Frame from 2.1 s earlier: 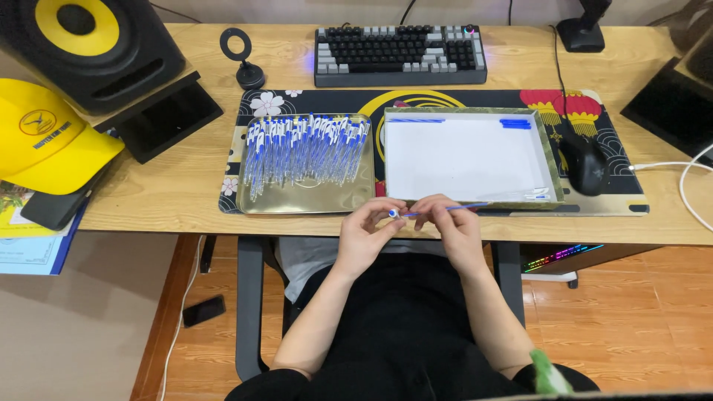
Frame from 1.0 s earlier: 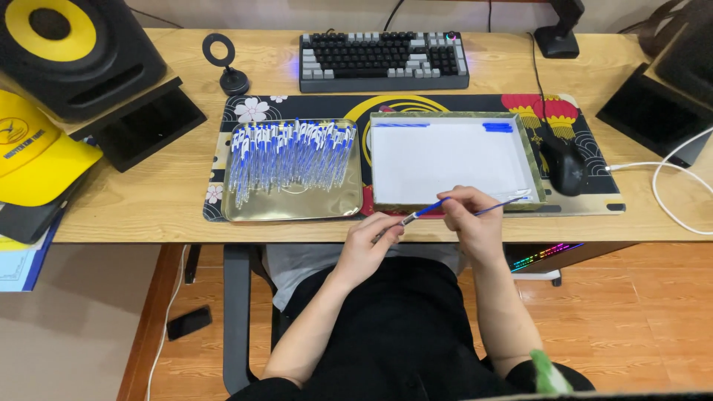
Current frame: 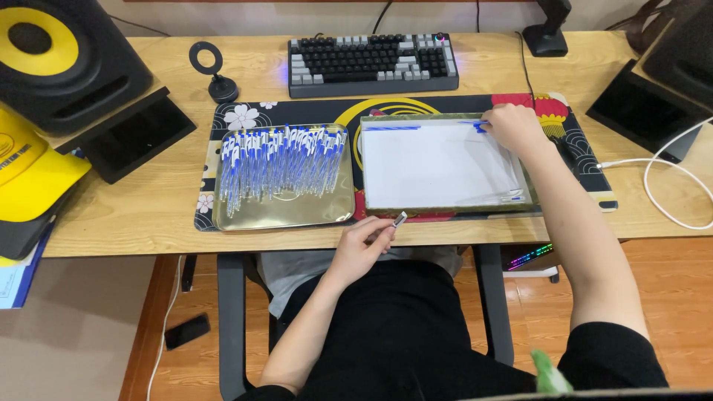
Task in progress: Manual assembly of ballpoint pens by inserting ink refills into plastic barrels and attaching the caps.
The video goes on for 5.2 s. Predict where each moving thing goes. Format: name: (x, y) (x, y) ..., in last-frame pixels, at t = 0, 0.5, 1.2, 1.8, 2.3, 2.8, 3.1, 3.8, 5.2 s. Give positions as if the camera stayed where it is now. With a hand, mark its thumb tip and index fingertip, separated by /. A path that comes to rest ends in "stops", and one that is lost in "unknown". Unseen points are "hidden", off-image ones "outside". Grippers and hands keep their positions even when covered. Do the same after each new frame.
thin blue ink refill: (472, 120) (476, 124) (473, 126) (470, 126) (450, 172) (424, 232) (443, 227) (426, 196) (484, 176)
clear pen barrel with white clip: (393, 225) (396, 226) (396, 226) (393, 225) (386, 237) (382, 220) (390, 218) (388, 192) (495, 196)
thin blue ink refill: hidden hidden hidden hidden (387, 247) (389, 224) (396, 219) (378, 213) (387, 203)
left hand: (391, 229)/(397, 223) (393, 231)/(399, 224) (394, 231)/(400, 224) (392, 232)/(396, 224) (385, 227)/(386, 215) (367, 212)/(370, 206) (370, 214)/(361, 196) (381, 222)/(378, 210) (382, 220)/(384, 212)
right hand: (486, 127)/(486, 123) (485, 132)/(483, 127) (484, 131)/(480, 123) (480, 132)/(472, 123) (439, 193)/(423, 187) (404, 241)/(393, 232) (413, 236)/(404, 220) (389, 201)/(386, 195) (488, 191)/(489, 183)

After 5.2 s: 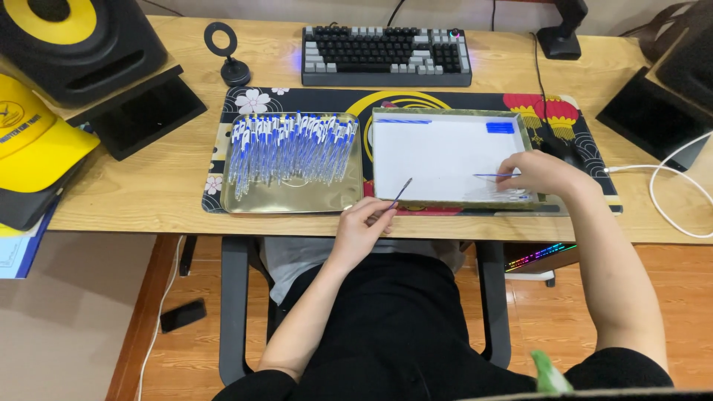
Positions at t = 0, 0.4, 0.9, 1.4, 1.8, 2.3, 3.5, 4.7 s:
thin blue ink refill: (496, 175) (493, 152) (420, 188) (388, 176) (382, 180) (384, 170) (401, 134) hidden
thin blue ink refill: (399, 196) (396, 197) (393, 201) (396, 206) (402, 204) (397, 198) (400, 125) (386, 122)
right hand: (499, 189)/(500, 182) (489, 157)/(481, 166) (402, 189)/(396, 187) (385, 189)/(385, 188) (378, 198)/(383, 197) (378, 182)/(383, 187) (414, 135)/(411, 132) (400, 126)/(402, 120)

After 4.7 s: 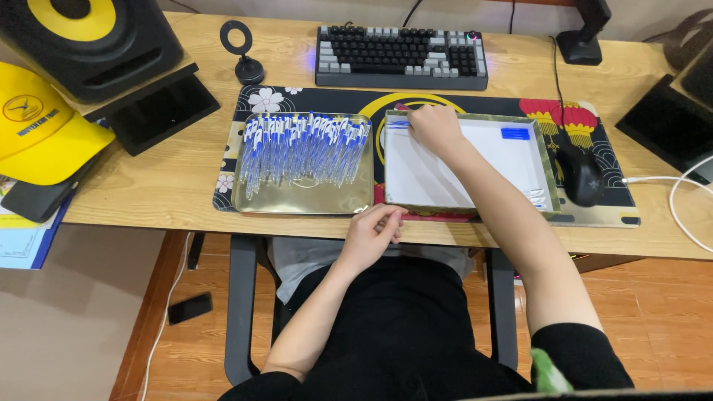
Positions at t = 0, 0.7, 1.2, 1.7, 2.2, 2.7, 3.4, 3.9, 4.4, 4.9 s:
thin blue ink refill: hidden (404, 102) (457, 136) (462, 168) (457, 170) (446, 182) (456, 210) (439, 212) (438, 213) (437, 224)
clear pen barrel with white clip: hidden hidden (358, 150) (357, 150) (358, 158) (403, 183) (407, 222) (394, 223) (397, 225) (377, 219)
blue pen plunger: hidden hidden hidden hidden (366, 128) (431, 153) (416, 200) (394, 196) (397, 201) (363, 194)
thin blue ink refill: hidden hidden hidden hidden hidden (399, 189) (404, 228) (394, 233) (395, 235) (391, 230)
left hand: (397, 214)/(405, 214) (401, 216)/(407, 216) (375, 190)/(374, 173) (361, 176)/(361, 168) (359, 177)/(355, 164) (376, 210)/(373, 186) (409, 223)/(414, 216) (398, 218)/(405, 207) (400, 221)/(408, 213) (385, 206)/(398, 208)
right hand: (414, 128)/(415, 122) (410, 108)/(409, 108) (450, 140)/(426, 144) (456, 169)/(433, 177) (450, 177)/(427, 185) (439, 186)/(417, 188) (450, 198)/(427, 185) (441, 201)/(418, 217) (434, 207)/(418, 221) (424, 218)/(408, 214)

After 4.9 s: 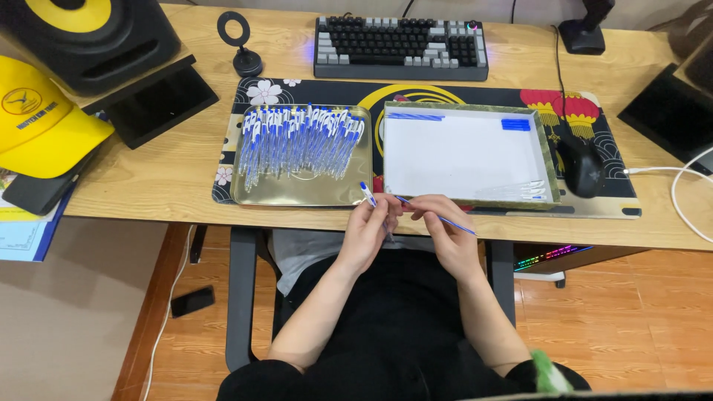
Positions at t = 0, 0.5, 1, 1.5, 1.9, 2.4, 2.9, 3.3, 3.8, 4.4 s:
thin blue ink refill: (438, 216) (426, 221) (421, 234) (432, 217) (445, 199) (446, 207) (487, 187) (493, 136) (516, 145) (508, 131)
clear pen barrel with white clip: (378, 212) (385, 207) (389, 203) (392, 209) (396, 214) (397, 219) (401, 215) (404, 207) stops
blue pen plunger: (363, 186) (375, 177) (368, 181) (384, 198) (394, 196) (415, 203) (443, 189) (483, 156) (517, 128) (512, 128)
left hand: (386, 199)/(399, 201) (384, 199)/(395, 181) (389, 201)/(388, 188) (397, 212)/(389, 198) (405, 214)/(395, 197) (410, 215)/(401, 210) (415, 219)/(411, 204) (408, 215)/(407, 200) stops
right hand: (425, 210)/(409, 206) (414, 214)/(398, 209) (402, 216)/(393, 207) (414, 208)/(403, 206) (445, 193)/(419, 199) (414, 207)/(416, 198) (454, 183)/(450, 177) (497, 139)/(498, 134) (524, 150)/(525, 143) (524, 134)/(523, 127)

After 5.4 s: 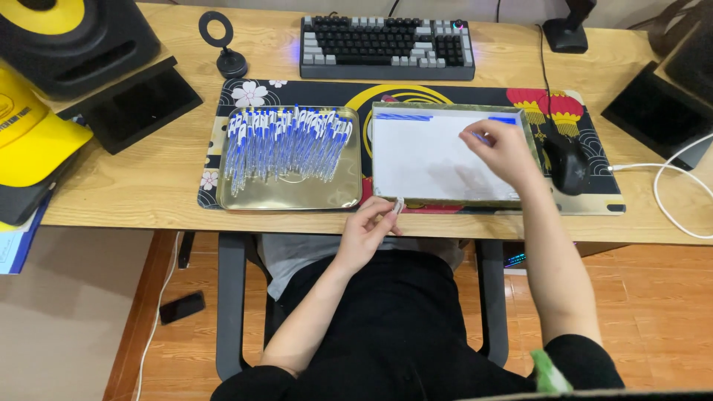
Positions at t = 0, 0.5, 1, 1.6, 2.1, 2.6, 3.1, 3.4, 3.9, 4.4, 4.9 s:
thin blue ink refill: (480, 137) (463, 168) (444, 200) (445, 176) (449, 174) (471, 157) (499, 112) (479, 144) (508, 159) (497, 149) (425, 171)
clear pen barrel with white clip: (396, 212) (376, 212) (401, 202) (398, 180) (403, 182) (418, 157) (464, 83) (489, 147) (502, 180) (509, 177) (509, 177)
thin blue ink refill: hidden (382, 218) (405, 202) (380, 184) (387, 189) (393, 196) (385, 187) (387, 186) (391, 188) (392, 188) (392, 194)
left hand: (395, 215)/(402, 207) (373, 205)/(376, 191) (362, 202)/(371, 192) (363, 195)/(365, 180) (365, 199)/(367, 188) (389, 213)/(391, 201) (384, 207)/(386, 199) (385, 208)/(387, 200) stops
right hand: (464, 137)/(463, 132) (386, 237)/(380, 227) (414, 211)/(412, 202) (409, 182)/(408, 171) (418, 180)/(415, 174) (420, 159)/(425, 152) (463, 99)/(460, 88) (470, 153)/(467, 146) (493, 177)/(495, 172) (488, 153)/(484, 149) (394, 181)/(389, 178)

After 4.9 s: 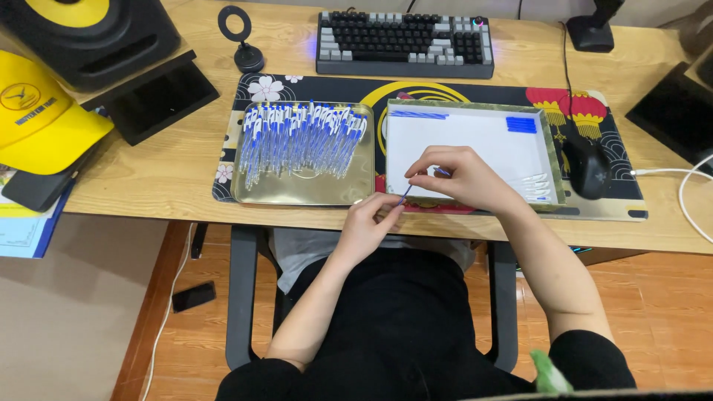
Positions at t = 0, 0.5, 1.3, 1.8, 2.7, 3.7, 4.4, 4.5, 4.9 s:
thin blue ink refill: (441, 172) (412, 167) (396, 168) (398, 171) (422, 138) (407, 125) hidden hidden hidden
thin blue ink refill: (405, 194) (410, 191) (413, 194) (410, 190) (419, 135) (403, 115) stops
right hand: (409, 180)/(404, 177) (410, 185)/(403, 182) (393, 193)/(391, 179) (392, 195)/(393, 187) (414, 139)/(411, 134) (412, 128)/(412, 123) (408, 119)/(414, 116) stops

